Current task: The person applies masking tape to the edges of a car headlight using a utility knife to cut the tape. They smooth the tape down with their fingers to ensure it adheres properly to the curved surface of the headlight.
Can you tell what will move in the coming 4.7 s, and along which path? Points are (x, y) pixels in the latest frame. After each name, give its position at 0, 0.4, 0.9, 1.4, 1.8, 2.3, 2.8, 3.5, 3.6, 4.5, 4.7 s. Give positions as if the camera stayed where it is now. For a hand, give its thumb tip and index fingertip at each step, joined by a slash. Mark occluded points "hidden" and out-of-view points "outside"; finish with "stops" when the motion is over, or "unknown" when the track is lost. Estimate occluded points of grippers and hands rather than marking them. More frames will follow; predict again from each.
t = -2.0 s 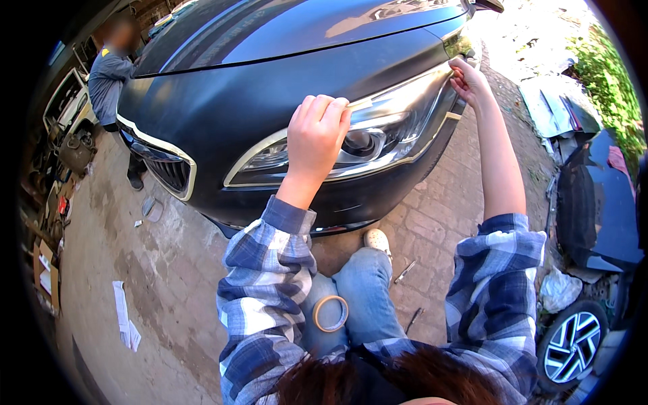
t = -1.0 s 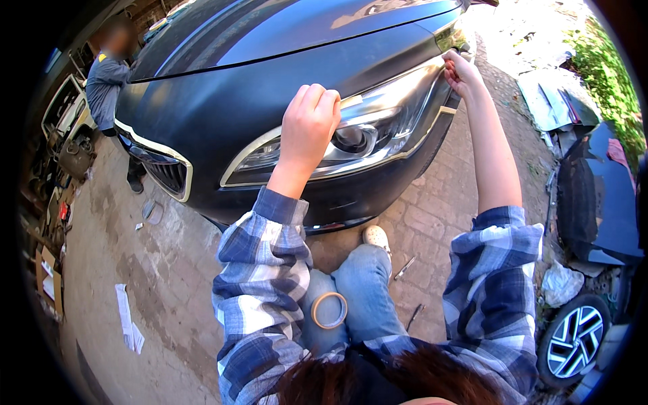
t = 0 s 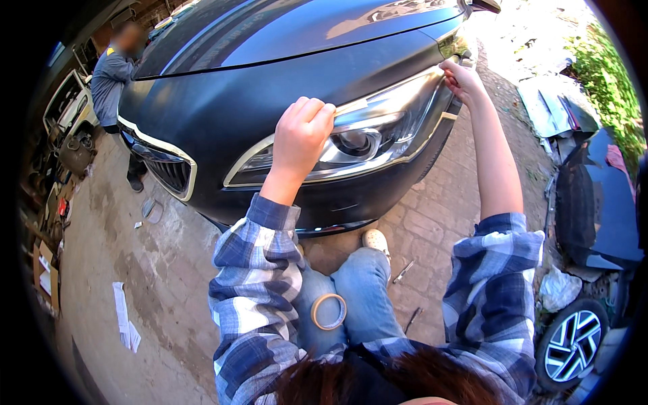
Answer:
left hand: (330, 115)/(331, 111) (327, 114)/(328, 111) (323, 117)/(325, 112) (320, 120)/(321, 113) (308, 139)/(318, 124) (326, 147)/(329, 127) (318, 123)/(319, 111) (320, 121)/(325, 101) (319, 121)/(325, 100) (319, 118)/(330, 98) (321, 119)/(332, 100)

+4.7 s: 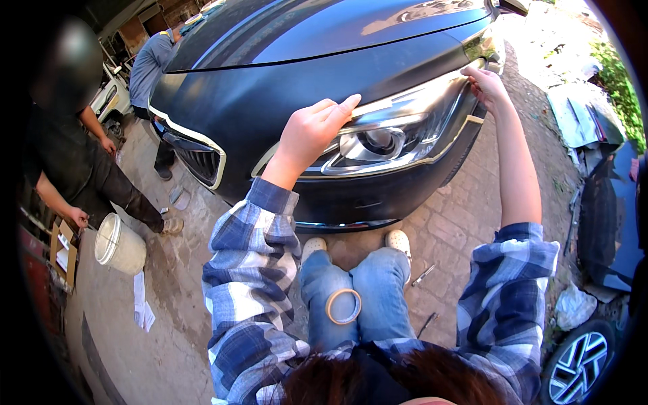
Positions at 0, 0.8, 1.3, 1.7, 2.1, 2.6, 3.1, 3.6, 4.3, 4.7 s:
left hand: (344, 117)/(355, 98) (345, 119)/(357, 96) (348, 120)/(362, 100) (348, 119)/(362, 98) (345, 125)/(362, 104) (347, 122)/(349, 112) (346, 128)/(350, 118) (347, 127)/(350, 120) (342, 119)/(346, 112) (342, 116)/(345, 111)

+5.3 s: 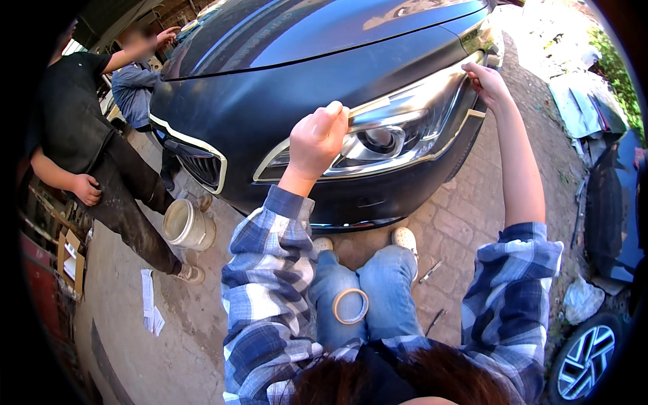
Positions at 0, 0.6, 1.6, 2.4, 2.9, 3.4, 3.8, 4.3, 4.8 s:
left hand: (345, 112)/(343, 108) (341, 113)/(342, 109) (343, 112)/(342, 111) (346, 106)/(343, 104) (379, 114)/(385, 102) (368, 108)/(370, 103) (339, 129)/(337, 125) (336, 120)/(333, 117) (333, 119)/(332, 114)
right hand: (461, 64)/(466, 70) (459, 63)/(466, 69) (462, 62)/(467, 68) (480, 67)/(481, 72) (476, 65)/(476, 69) (478, 64)/(477, 68) (468, 69)/(463, 70) stops

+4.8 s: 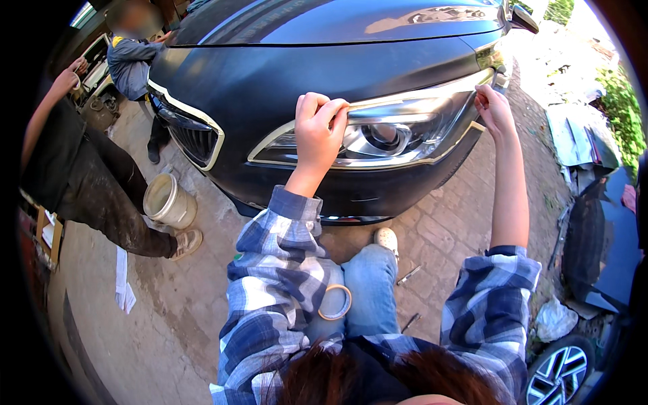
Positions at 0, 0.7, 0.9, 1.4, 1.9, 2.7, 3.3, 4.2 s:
right hand: (478, 84)/(475, 86) (472, 82)/(472, 85) (472, 81)/(471, 86) (469, 80)/(470, 89) (467, 79)/(467, 86) (466, 73)/(466, 81) (475, 77)/(474, 77) (468, 75)/(474, 83)

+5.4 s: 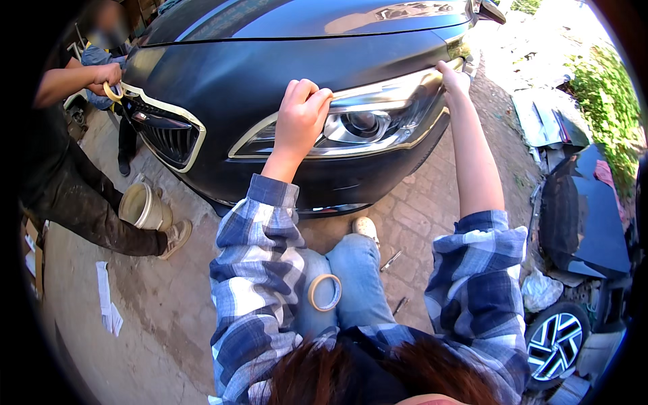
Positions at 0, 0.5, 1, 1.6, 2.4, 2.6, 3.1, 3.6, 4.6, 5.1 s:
left hand: (330, 99)/(329, 95) (329, 100)/(332, 94) (319, 120)/(329, 101) (356, 128)/(355, 90) (425, 117)/(420, 78) (429, 113)/(423, 75) (426, 114)/(419, 74) (423, 114)/(427, 75) (312, 281)/(306, 288) (328, 303)/(321, 292)
right hand: (436, 63)/(438, 71) (435, 65)/(437, 72) (432, 65)/(433, 72) (431, 65)/(431, 72) (426, 63)/(429, 71) (424, 62)/(427, 69) (424, 64)/(426, 72) (423, 64)/(429, 74) (415, 81)/(428, 71) (382, 103)/(392, 80)

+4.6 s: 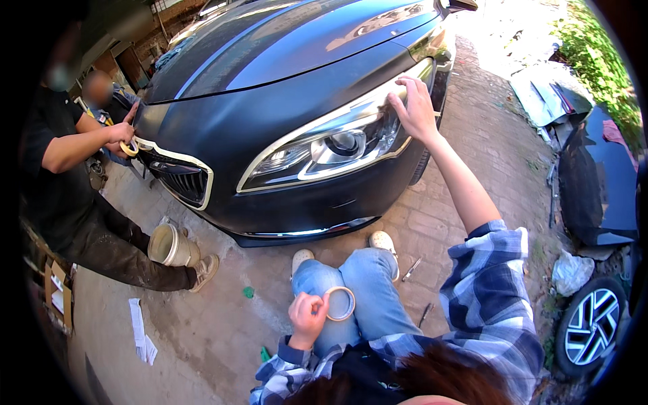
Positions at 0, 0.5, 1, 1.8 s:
roll of masking tape: (339, 304) (344, 306) (348, 307) (352, 306)
left hand: (326, 297)/(319, 303) (346, 316)/(337, 307) (347, 317)/(340, 308) (356, 321)/(349, 314)
right hand: (388, 96)/(399, 82) (360, 124)/(364, 101) (314, 157)/(309, 129) (295, 181)/(280, 159)

